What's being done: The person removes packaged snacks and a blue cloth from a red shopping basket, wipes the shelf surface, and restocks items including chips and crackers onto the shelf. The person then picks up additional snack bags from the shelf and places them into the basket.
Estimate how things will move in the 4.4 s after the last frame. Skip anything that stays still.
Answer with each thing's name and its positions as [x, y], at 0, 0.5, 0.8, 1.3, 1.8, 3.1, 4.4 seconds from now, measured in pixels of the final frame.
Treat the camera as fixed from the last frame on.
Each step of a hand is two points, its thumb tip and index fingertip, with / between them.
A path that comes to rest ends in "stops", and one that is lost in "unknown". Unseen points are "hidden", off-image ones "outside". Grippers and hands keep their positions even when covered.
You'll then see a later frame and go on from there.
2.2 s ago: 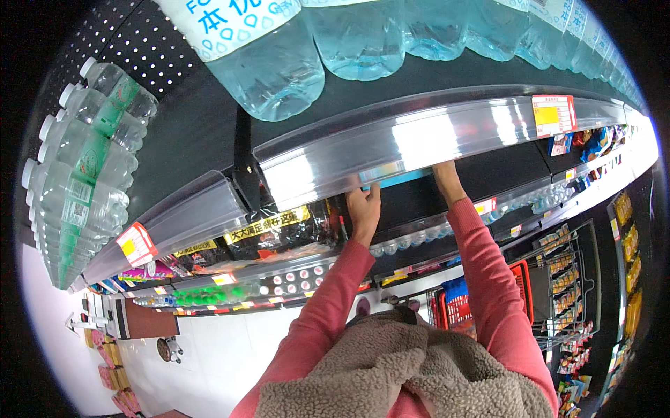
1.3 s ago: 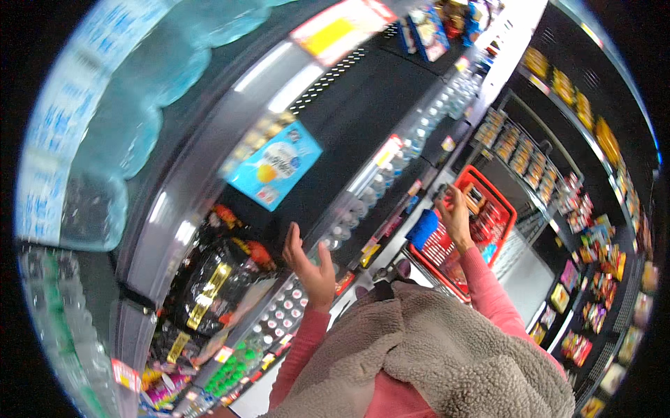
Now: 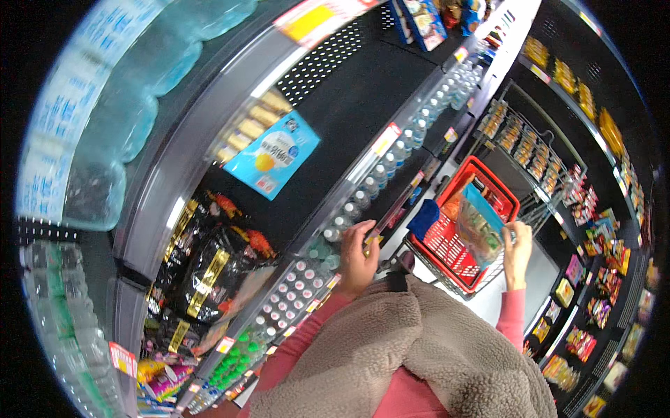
blue sandwich cake bag: [481, 224] [389, 162] [294, 149] [282, 168] [288, 172] [291, 166] [284, 141]
left hand: [375, 240]/[372, 223] [383, 227]/[340, 193] [321, 200]/[281, 189] [291, 196]/[269, 192] [292, 195]/[257, 190] [299, 186]/[265, 182] [350, 271]/[349, 254]
right hand: [505, 231]/[508, 227] [462, 93]/[454, 90] [339, 46]/[325, 45] [282, 62]/[279, 63] [307, 107]/[309, 92] [303, 128]/[306, 112] [429, 265]/[434, 257]

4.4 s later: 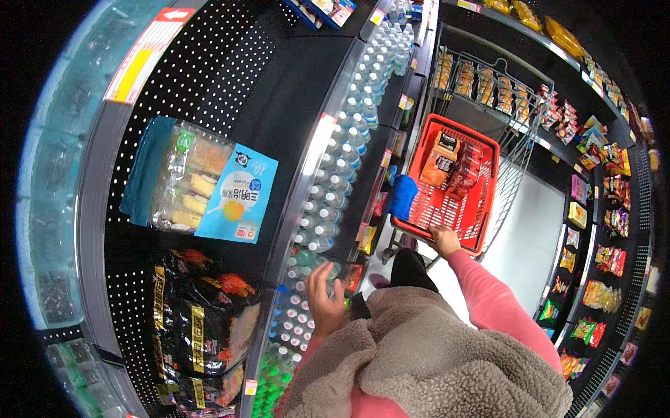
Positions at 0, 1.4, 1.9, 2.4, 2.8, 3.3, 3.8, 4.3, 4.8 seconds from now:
red VINA biscuit box: [459, 186] [459, 186] [459, 186] [464, 181] [475, 183] [426, 114] [298, 99] [271, 111] [264, 113]
metal shopping cart: [473, 141] [486, 96] [473, 88] stops
red shopping basket: [448, 185] [464, 145] stops
left hand: [338, 281]/[330, 264] [332, 126]/[312, 99] [322, 134]/[296, 107] [323, 136]/[298, 108] [334, 129]/[302, 106] [370, 119]/[330, 96] [301, 113]/[273, 111] [274, 116]/[243, 116] [271, 119]/[242, 119]
right hand: [428, 241]/[430, 231] [441, 215]/[442, 203] [466, 166]/[473, 153] [476, 161]/[476, 155] [475, 168]/[483, 157] [437, 86]/[429, 64] [295, 89]/[282, 68] [264, 97]/[252, 80] [266, 103]/[251, 85]

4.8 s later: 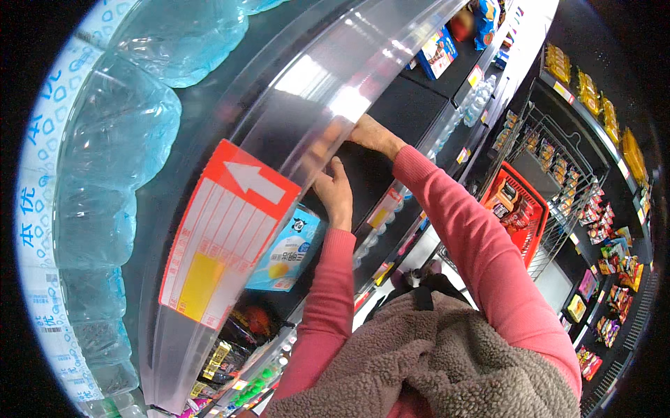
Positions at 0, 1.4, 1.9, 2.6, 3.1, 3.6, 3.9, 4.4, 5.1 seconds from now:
red VINA biscuit box: [327, 141] [298, 111] stops
red VINA biscuit box: hidden [515, 222] [507, 228] [514, 196] [376, 142] [338, 147] [335, 143] [332, 138] [324, 135]
left hand: [334, 158]/[303, 147] [326, 180]/[318, 173] [329, 182]/[319, 175] [387, 195]/[372, 174] [376, 186]/[347, 164] [342, 173]/[313, 159] [338, 172]/[304, 156] [339, 167]/[310, 152] [341, 176]/[304, 163]
right hand: [334, 140]/[322, 111] [507, 231]/[519, 215] [506, 238]/[515, 227] [526, 210]/[528, 187] [398, 157]/[380, 102] [348, 153]/[338, 117] [350, 153]/[335, 114] [348, 154]/[330, 117] [363, 151]/[349, 120]

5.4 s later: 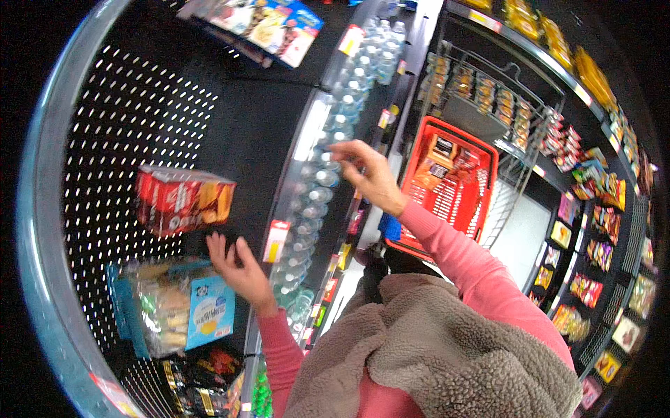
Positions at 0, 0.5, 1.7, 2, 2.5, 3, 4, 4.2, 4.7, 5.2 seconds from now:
red VINA biscuit box: [467, 161] [465, 164] [439, 200] [385, 212] [230, 209] [210, 202] [211, 204] [209, 209] [208, 215] [208, 215]
left hand: [239, 241]/[209, 235] [323, 236]/[312, 217] [396, 243]/[383, 206] [366, 243]/[344, 209] [259, 236]/[235, 228] [247, 225]/[219, 221] [245, 221]/[219, 217] [249, 229]/[216, 226] [325, 254]/[313, 237] [346, 252]/[341, 235]
right hand: [347, 168]/[337, 149] [457, 176]/[466, 158] [462, 214]/[460, 187] [407, 231]/[390, 189] [255, 224]/[232, 185] [243, 207]/[220, 171] [251, 199]/[219, 170] [259, 196]/[228, 167] [422, 175]/[423, 157] [436, 176]/[440, 159]

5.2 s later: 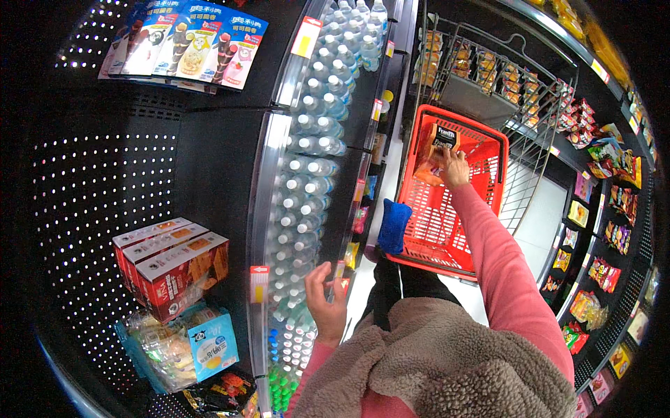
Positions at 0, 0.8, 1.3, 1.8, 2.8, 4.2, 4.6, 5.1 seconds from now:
orange Franzzi cookie box: [433, 167] [442, 211] [281, 166] [163, 157] [156, 155] [128, 152] stops
orange Franzzi cookie box: [444, 138] [444, 138] hidden hidden hidden [464, 172] [405, 199] [216, 157]
left hand: [338, 279]/[330, 263] [399, 256]/[382, 216] [309, 210]/[267, 188] [202, 182]/[170, 187] [206, 176]/[170, 190] [385, 250]/[371, 222] [392, 241]/[356, 196] [259, 201]/[209, 192]
right hand: [440, 168]/[443, 148] [465, 217]/[464, 175] [324, 177]/[301, 115] [175, 141]/[165, 115] [186, 133]/[179, 112] [466, 186]/[472, 164] [434, 223]/[413, 164] [249, 160]/[235, 113]

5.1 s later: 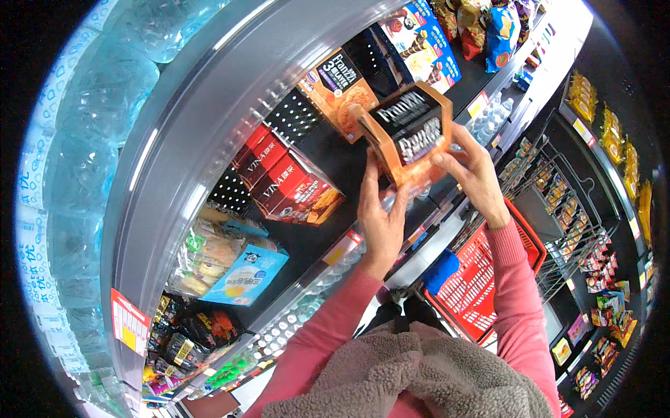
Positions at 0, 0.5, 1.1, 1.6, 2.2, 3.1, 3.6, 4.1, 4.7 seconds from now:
orange Franzzi cookie box: [408, 136] [363, 107] [359, 106] [357, 106] [363, 107] stops
metal shopping cart: [529, 219] [529, 219] [529, 219] [529, 219] [529, 219] [519, 255] [510, 273] [500, 309] [501, 326]
red shopping basket: [482, 275] [482, 275] [482, 275] [482, 275] [482, 275] [491, 263] [494, 286] [484, 320] [480, 343]
left hand: [407, 185]/[373, 153] [368, 138]/[331, 117] [364, 136]/[327, 117] [362, 134]/[326, 117] [407, 271]/[400, 242] [353, 346]/[356, 335] [344, 357]/[347, 347] [379, 386]/[387, 379] [419, 386]/[433, 379]
right hand: [433, 156]/[436, 122] [379, 111]/[381, 88] [371, 111]/[373, 84] [369, 113]/[372, 93] [448, 242]/[458, 228] [448, 303]/[452, 301] [457, 333]/[458, 331] [456, 377]/[461, 369] [462, 394]/[469, 394]

